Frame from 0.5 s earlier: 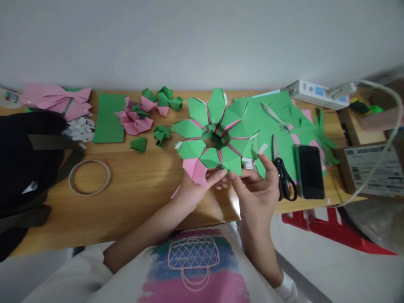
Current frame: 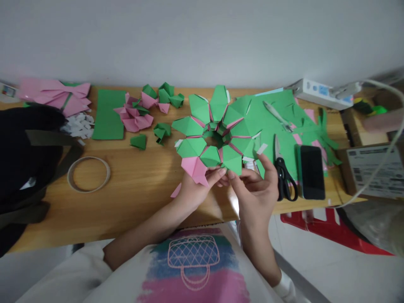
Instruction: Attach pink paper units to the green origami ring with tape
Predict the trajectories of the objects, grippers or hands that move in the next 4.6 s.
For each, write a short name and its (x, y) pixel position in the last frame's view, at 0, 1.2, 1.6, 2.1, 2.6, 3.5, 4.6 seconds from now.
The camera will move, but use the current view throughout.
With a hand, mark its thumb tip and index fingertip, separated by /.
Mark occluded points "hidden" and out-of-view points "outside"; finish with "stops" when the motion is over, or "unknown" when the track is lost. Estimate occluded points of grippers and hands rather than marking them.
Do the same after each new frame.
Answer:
green origami ring with pink accents: (216, 134) (214, 133) (214, 133) (214, 134) (214, 131) (212, 134) (196, 133)
left hand: (229, 169)/(225, 173) (223, 170)/(219, 171) (223, 169)/(219, 168) (223, 167)/(220, 170) (220, 166)/(217, 169) (219, 166)/(209, 174) (122, 211)/(128, 203)
right hand: (229, 172)/(257, 153) (228, 172)/(230, 177) (226, 171)/(229, 175) (225, 169)/(227, 178) (226, 176)/(236, 194) (217, 172)/(216, 180) (193, 198)/(194, 188)

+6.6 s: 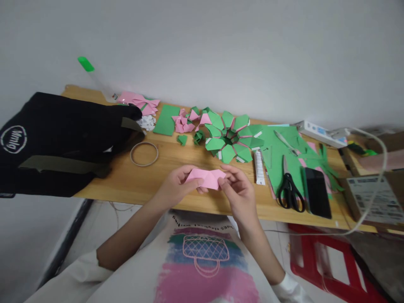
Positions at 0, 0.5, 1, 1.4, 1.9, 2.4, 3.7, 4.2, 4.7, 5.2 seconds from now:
folded pink paper unit: (206, 178) (212, 184) (214, 178) (214, 176) (215, 175) (214, 176) (219, 175) (214, 167) (215, 139) (229, 114)
left hand: (206, 181)/(204, 180) (219, 188)/(214, 199) (215, 175)/(212, 172) (216, 174)/(214, 173) (217, 172)/(215, 170) (211, 170)/(211, 164) (215, 177)/(214, 181) (218, 170)/(213, 171) (226, 121)/(214, 117) (242, 87)/(227, 74)
right hand: (219, 178)/(220, 168) (217, 172)/(216, 163) (224, 171)/(221, 176) (224, 170)/(222, 174) (222, 173)/(220, 171) (223, 175)/(220, 175) (225, 179)/(224, 177) unknown

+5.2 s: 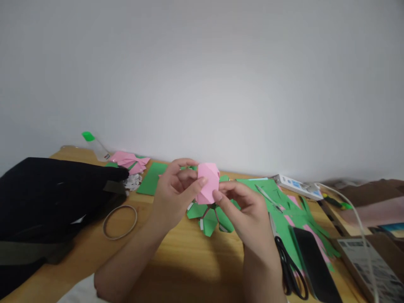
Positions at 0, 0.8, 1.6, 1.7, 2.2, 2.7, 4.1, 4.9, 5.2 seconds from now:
folded pink paper unit: (208, 183) (222, 197) (225, 196) (224, 195) (224, 196) (224, 197) (224, 193) stops
left hand: (209, 181)/(198, 167) (216, 197)/(207, 207) (203, 191)/(209, 192) (204, 198)/(216, 198) (207, 200)/(223, 194) (214, 205)/(225, 194) (217, 204)/(225, 191) (229, 220)/(229, 189) (226, 216)/(229, 190)
right hand: (214, 192)/(211, 190) (226, 190)/(221, 201) (228, 188)/(227, 204) (227, 189)/(227, 204) (225, 192)/(225, 206) (225, 194)/(226, 206) (228, 188)/(235, 208) stops

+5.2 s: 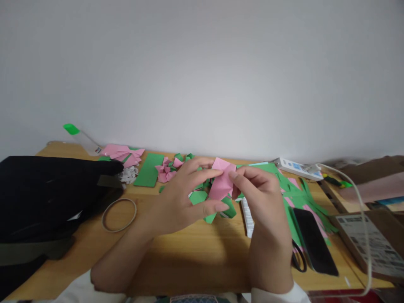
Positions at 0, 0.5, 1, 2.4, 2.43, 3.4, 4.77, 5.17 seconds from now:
green origami ring with pink accents: (207, 190) (207, 190) (207, 190) (207, 190) (207, 190) hidden (209, 203) (209, 201)
folded pink paper unit: (222, 179) (223, 181) (220, 180) (206, 191) (202, 194) (179, 249) (172, 226) (176, 248)
left hand: (226, 204)/(229, 177) (231, 212)/(232, 176) (213, 183)/(221, 174) (197, 184)/(208, 184) (193, 186)/(204, 186) (183, 246)/(189, 231) (187, 220)/(184, 210) (182, 242)/(182, 232)
right hand: (228, 173)/(236, 194) (228, 171)/(235, 192) (225, 173)/(231, 193) (284, 176)/(279, 191) (285, 178)/(281, 193) unknown

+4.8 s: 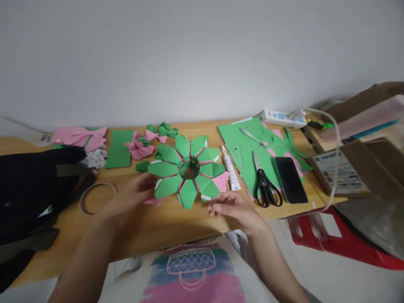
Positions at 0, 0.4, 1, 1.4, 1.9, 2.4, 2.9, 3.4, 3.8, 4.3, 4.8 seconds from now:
green origami ring with pink accents: (189, 170) (190, 169) (196, 165) (194, 164) stops
folded pink paper unit: (152, 199) (161, 216) (166, 206) (180, 232) (190, 236) (197, 236) (181, 239) (179, 227) (178, 214) (180, 209) hidden
left hand: (165, 190)/(165, 182) (166, 210)/(167, 201) (167, 202)/(172, 184) (182, 221)/(193, 205) (191, 223)/(204, 188) (195, 224)/(210, 193) (180, 227)/(196, 210) (176, 215)/(185, 209) (174, 207)/(176, 202) (175, 205)/(178, 200) (184, 201)/(189, 196)
right hand: (213, 207)/(211, 205) (228, 175)/(228, 168) (215, 200)/(218, 199) (216, 200)/(216, 193) (218, 190)/(217, 183) (215, 192)/(217, 180) (212, 182)/(210, 174) (212, 188)/(214, 176) (211, 220)/(207, 223) (205, 198)/(200, 205) (200, 196)/(197, 208)

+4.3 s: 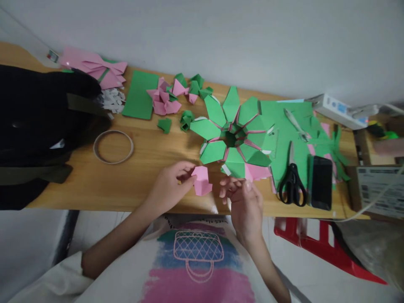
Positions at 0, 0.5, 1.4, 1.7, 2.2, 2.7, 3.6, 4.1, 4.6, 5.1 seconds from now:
folded pink paper unit: (201, 181) hidden hidden hidden hidden hidden (196, 174) (196, 174) (196, 174) hidden
left hand: (196, 176)/(199, 172) (216, 175)/(219, 171) (229, 178)/(220, 177) (228, 177)/(223, 174) (228, 175)/(223, 172) (227, 176)/(223, 172) (99, 90)/(97, 97) (88, 69)/(79, 76) unknown
right hand: (243, 179)/(230, 184) (234, 175)/(226, 187) (231, 177)/(222, 189) (229, 180)/(224, 197) (229, 179)/(224, 194) (226, 180)/(223, 198) (236, 179)/(230, 188) (240, 177)/(233, 188) (240, 176)/(235, 186) (236, 177)/(234, 192)

